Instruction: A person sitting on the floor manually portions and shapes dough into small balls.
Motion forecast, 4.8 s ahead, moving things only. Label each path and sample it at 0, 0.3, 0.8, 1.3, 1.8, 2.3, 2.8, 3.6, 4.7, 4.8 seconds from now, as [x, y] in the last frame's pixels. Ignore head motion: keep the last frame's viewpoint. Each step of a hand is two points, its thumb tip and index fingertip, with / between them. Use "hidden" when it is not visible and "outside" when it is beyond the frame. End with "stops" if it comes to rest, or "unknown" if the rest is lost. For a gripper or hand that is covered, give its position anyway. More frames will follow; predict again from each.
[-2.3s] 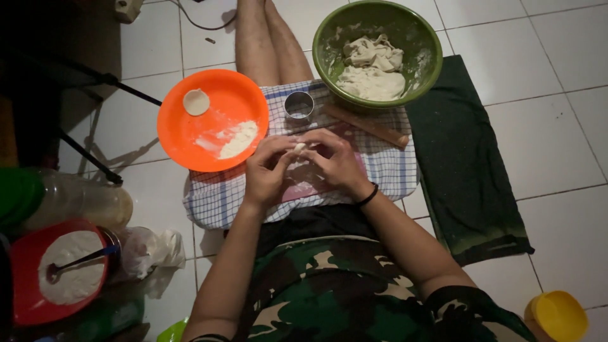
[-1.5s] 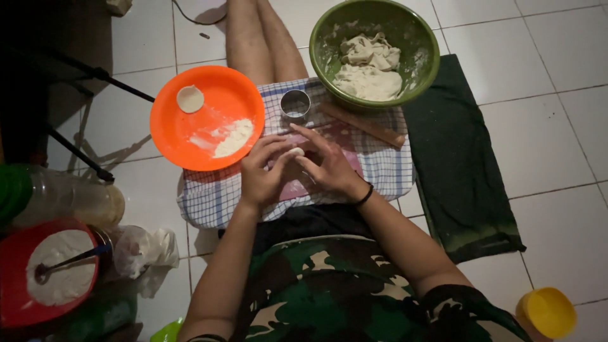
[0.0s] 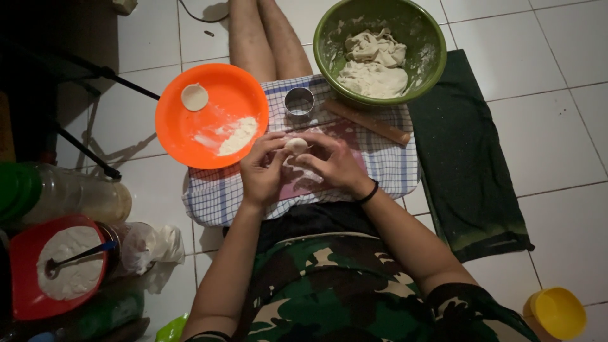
left hand: [292, 149]/[290, 142] [297, 153]/[293, 145] [299, 155]/[293, 144] [298, 156]/[293, 148] [299, 156]/[295, 151] [300, 156]/[296, 147] [299, 153]/[295, 151] [304, 161]/[298, 152] [301, 160]/[293, 153] [301, 158]/[292, 147]
right hand: [296, 162]/[294, 137] [295, 160]/[298, 145] [302, 158]/[295, 143] [299, 161]/[293, 134] [302, 160]/[300, 150] [300, 159]/[302, 152] [297, 164]/[296, 150] [304, 154]/[302, 150] [306, 153]/[306, 143] [306, 156]/[306, 146]

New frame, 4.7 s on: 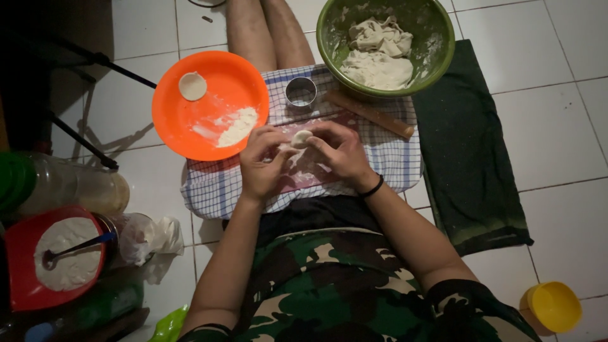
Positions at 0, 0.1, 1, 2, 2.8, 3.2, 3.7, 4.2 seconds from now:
small white dough piece: [302, 139] [299, 141] [298, 144] [291, 141] hidden hidden [275, 137] [276, 135]
left hand: [299, 150]/[291, 143] [299, 148]/[289, 136] [300, 149]/[292, 140] [289, 136]/[285, 129] [294, 154]/[299, 145] [293, 152]/[297, 143] [266, 128]/[278, 124] [268, 125]/[279, 123]
right hand: [304, 143]/[304, 132] [304, 145]/[304, 135] [305, 153]/[304, 145] [308, 141]/[304, 128] [256, 118]/[259, 116] [252, 107]/[253, 105] [296, 137]/[295, 130] [311, 132]/[302, 130]

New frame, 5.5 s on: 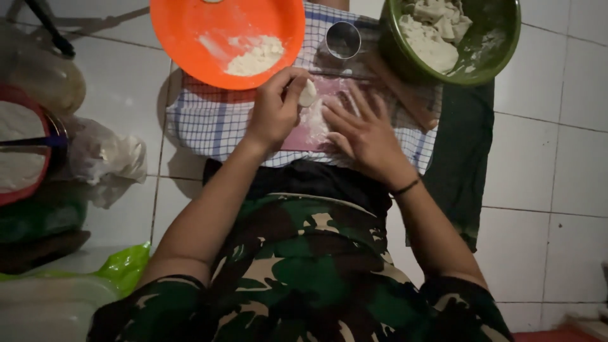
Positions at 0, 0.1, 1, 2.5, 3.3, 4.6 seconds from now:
small white dough piece: [307, 92] [307, 93] [309, 97] [310, 103] [310, 101] [332, 112]
left hand: [302, 77]/[315, 81] [303, 77]/[316, 82] [307, 88]/[315, 85] [307, 89]/[315, 96] [308, 86]/[316, 93] [315, 101]/[313, 94]
right hand: [327, 136]/[321, 111] [314, 138]/[308, 113] [326, 84]/[314, 68] [345, 109]/[339, 103] [344, 123]/[338, 105] [333, 114]/[333, 110]

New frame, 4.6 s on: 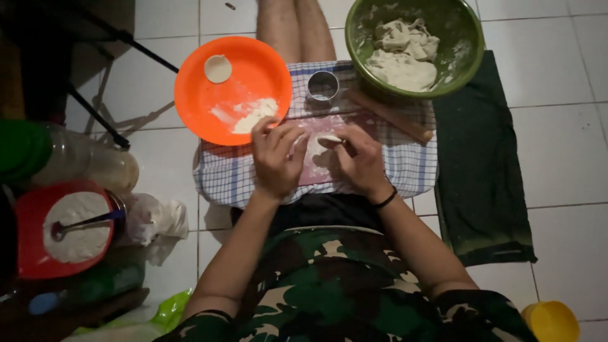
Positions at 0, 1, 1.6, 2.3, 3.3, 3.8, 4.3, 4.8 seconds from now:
small white dough piece: [330, 141] [335, 131] [333, 133] [317, 138] [319, 139] [334, 135] [318, 138] [325, 134]
left hand: [310, 134]/[307, 129] [292, 117]/[300, 100] [308, 127]/[313, 123] [319, 128]/[318, 125] [312, 132]/[313, 129] [327, 146]/[325, 133] [321, 133]/[317, 132] [328, 143]/[321, 119]
right hand: [332, 142]/[329, 139] [328, 132]/[327, 129] [333, 134]/[330, 130] [314, 157]/[320, 121] [320, 147]/[325, 129] [335, 137]/[339, 132] [322, 146]/[323, 135] [330, 141]/[331, 136]

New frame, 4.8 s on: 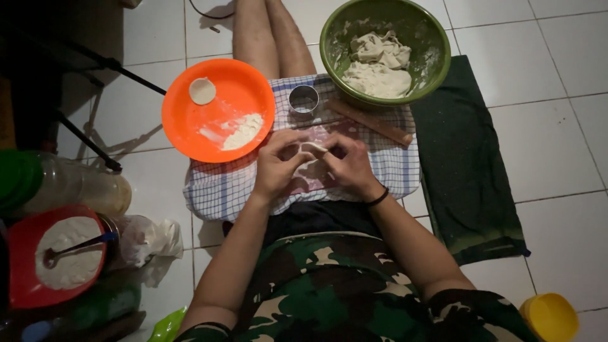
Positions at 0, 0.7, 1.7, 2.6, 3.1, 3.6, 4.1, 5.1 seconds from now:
left hand: [317, 156]/[308, 134] [308, 149]/[310, 146] [312, 151]/[312, 147] [306, 155]/[306, 152] [312, 153]/[309, 144] [312, 154]/[309, 146] [301, 145]/[299, 139] [310, 152]/[308, 147]
right hand: [320, 154]/[320, 150] [311, 156]/[314, 138] [312, 157]/[315, 148] [313, 159]/[313, 149] [315, 150]/[316, 143] [317, 152]/[318, 149] [315, 152]/[314, 131] [311, 156]/[309, 144]

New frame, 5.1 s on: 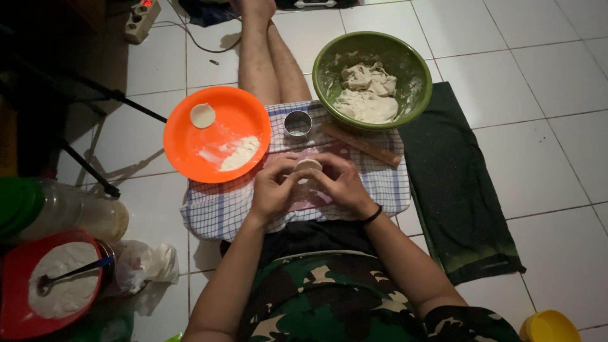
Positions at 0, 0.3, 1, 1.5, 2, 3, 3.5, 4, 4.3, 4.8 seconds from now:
right hand: [306, 174]/[304, 163] [306, 180]/[308, 169] [310, 172]/[309, 162] [307, 178]/[308, 168] [314, 170]/[314, 164] [308, 172]/[311, 168] [309, 175]/[311, 171] [302, 186]/[307, 173] [311, 174]/[312, 173] [307, 175]/[303, 163]

